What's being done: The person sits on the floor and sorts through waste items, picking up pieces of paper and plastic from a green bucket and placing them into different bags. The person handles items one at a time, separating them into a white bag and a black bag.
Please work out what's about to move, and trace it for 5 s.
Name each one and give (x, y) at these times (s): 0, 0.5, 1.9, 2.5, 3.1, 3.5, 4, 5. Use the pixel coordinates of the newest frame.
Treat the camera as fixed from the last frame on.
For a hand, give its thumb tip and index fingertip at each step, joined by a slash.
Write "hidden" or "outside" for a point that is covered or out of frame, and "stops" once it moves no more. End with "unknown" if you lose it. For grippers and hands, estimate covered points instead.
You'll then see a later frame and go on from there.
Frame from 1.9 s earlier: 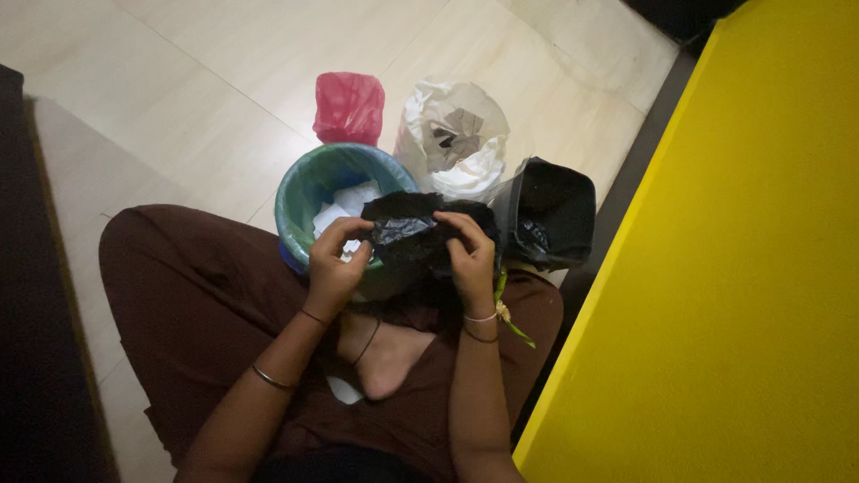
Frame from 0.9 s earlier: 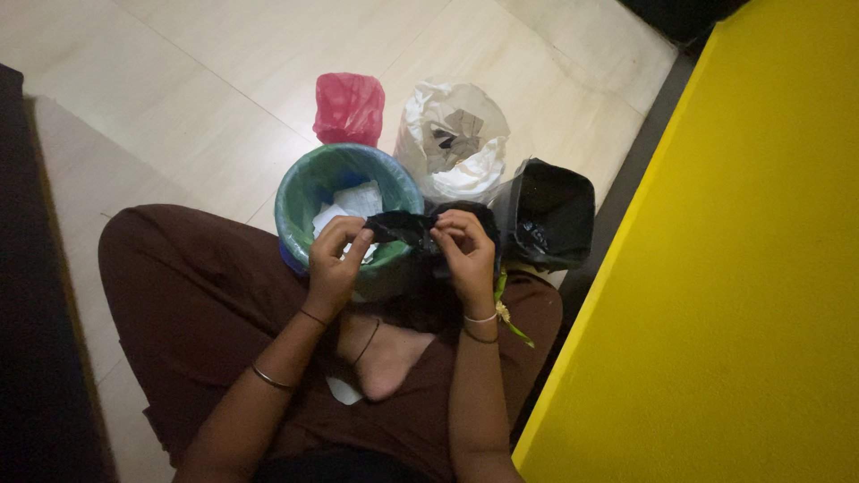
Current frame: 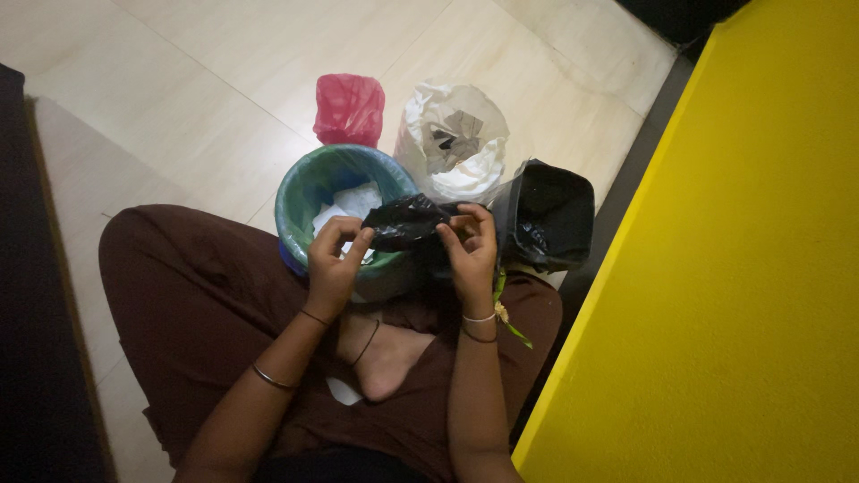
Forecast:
left hand: (368, 233)/(362, 234) (373, 239)/(361, 238) (370, 240)/(365, 233) (368, 240)/(366, 231) (369, 235)/(367, 227) (370, 236)/(364, 230) (364, 241)/(371, 227) (362, 238)/(350, 221)
right hand: (439, 229)/(458, 209) (438, 228)/(440, 220) (449, 226)/(458, 216) (451, 230)/(448, 214) (448, 220)/(447, 218) (445, 226)/(455, 210) (451, 230)/(449, 210) (451, 232)/(445, 225)

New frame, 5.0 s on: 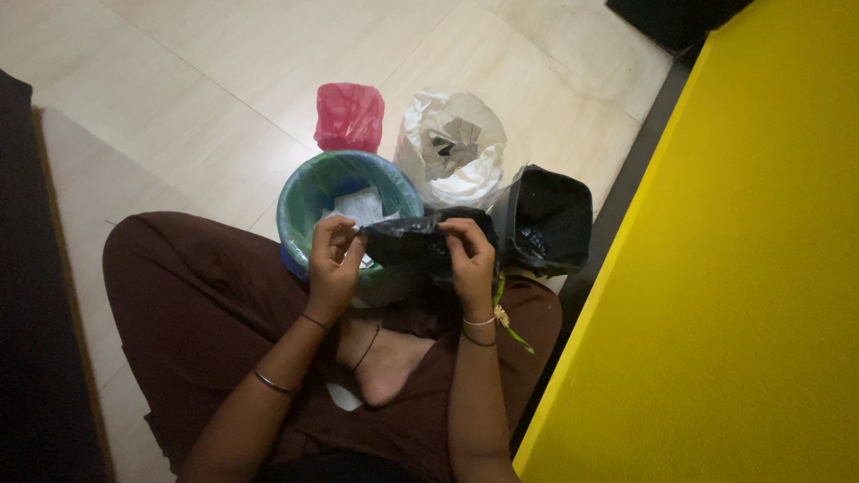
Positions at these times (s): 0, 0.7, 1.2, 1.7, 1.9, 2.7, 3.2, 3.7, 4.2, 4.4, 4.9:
black plastic scrap: (401, 237) (396, 236) (396, 231) (412, 227) (409, 230) (404, 226) (399, 233) (401, 228) stops
left hand: (361, 242)/(350, 225) (360, 242)/(366, 235) (365, 244)/(366, 230) (366, 241)/(366, 231) (366, 239)/(363, 232) (363, 234)/(360, 230) (358, 234)/(352, 231) (367, 243)/(369, 233) (375, 249)/(367, 214) stops
right hand: (449, 236)/(444, 230) (436, 236)/(436, 233) (447, 241)/(435, 226) (445, 234)/(447, 226) (443, 233)/(448, 225) (425, 242)/(439, 217) (429, 237)/(436, 221) (432, 235)/(436, 228) (423, 244)/(431, 212) (423, 246)/(430, 213) (439, 240)/(432, 216)

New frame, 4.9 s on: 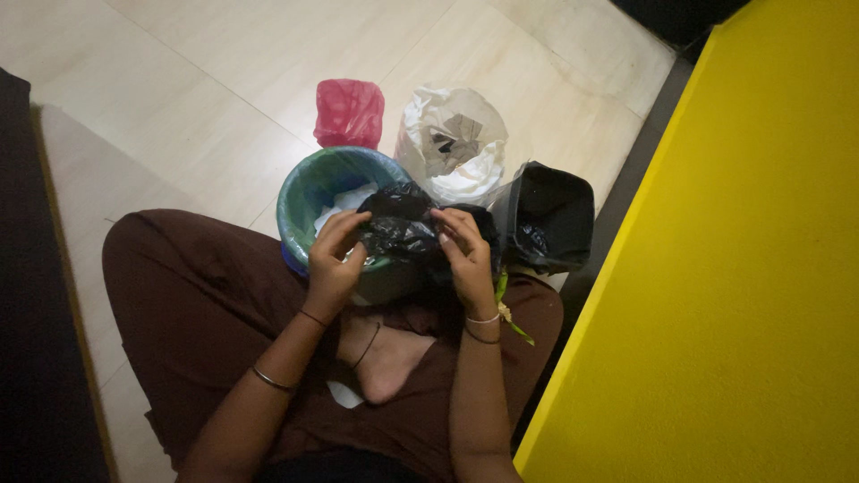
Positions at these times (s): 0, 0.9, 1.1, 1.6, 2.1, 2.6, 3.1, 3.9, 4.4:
black plastic scrap: (399, 220) (401, 247) (401, 247) (485, 203) (545, 207) (550, 215) hidden hidden hidden
long white paper strip: hidden hidden hidden hidden hidden hidden hidden (440, 135) (472, 175)
left hand: (360, 245)/(366, 214) (366, 234)/(366, 227) (366, 231)/(367, 227) (364, 231)/(365, 224) (365, 231)/(368, 225) (367, 233)/(369, 226) (367, 234)/(369, 228) (367, 237)/(367, 230) (376, 240)/(376, 232)
right hand: (441, 238)/(433, 214) (434, 235)/(436, 227) (438, 236)/(437, 228) (517, 223)/(526, 217) (551, 239)/(565, 232) (552, 242)/(571, 237) (493, 172)/(502, 158) (441, 135)/(442, 136) (483, 191)/(488, 175)

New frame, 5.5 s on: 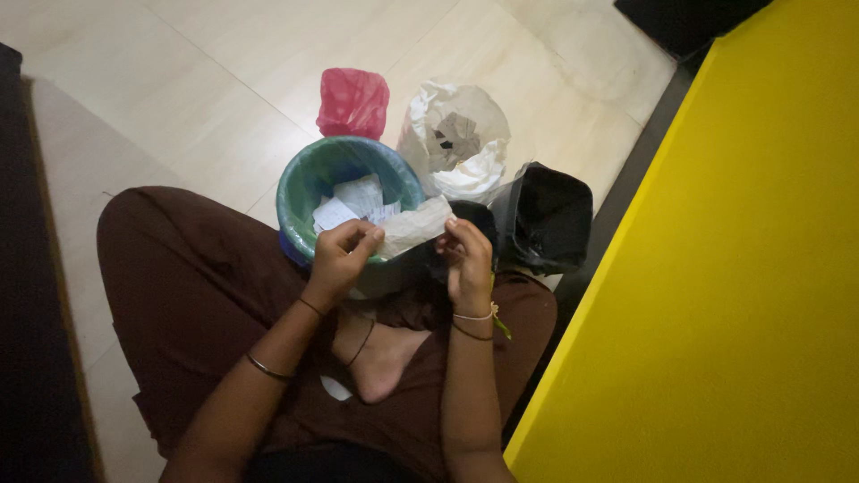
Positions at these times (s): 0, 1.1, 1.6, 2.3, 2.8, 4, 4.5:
left hand: (379, 234)/(380, 238) (375, 235)/(379, 235) (376, 235)/(375, 221) (376, 232)/(374, 214) (370, 233)/(378, 228) stops
right hand: (455, 223)/(449, 228) (465, 224)/(452, 212) (461, 221)/(450, 206) (451, 221)/(444, 216) (455, 223)/(451, 215) (439, 231)/(444, 216) (447, 232)/(450, 223)

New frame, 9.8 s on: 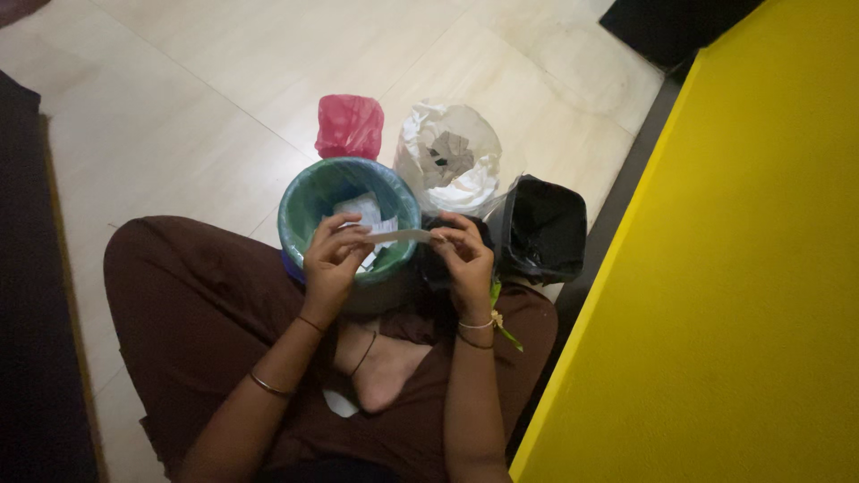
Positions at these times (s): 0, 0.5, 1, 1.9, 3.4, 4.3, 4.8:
small white paper scrap: hidden hidden hidden hidden (420, 209) (400, 236) (396, 237)
left hand: (369, 248)/(367, 239) (363, 247)/(363, 241) (353, 238)/(342, 208) (359, 237)/(358, 224) (365, 240)/(367, 227) (371, 255)/(391, 230) (387, 259)/(389, 245)
right hand: (434, 243)/(436, 233) (443, 256)/(439, 250) (432, 248)/(419, 235) (458, 151)/(460, 138) (431, 223)/(441, 226) (413, 248)/(408, 239) (416, 251)/(415, 236)

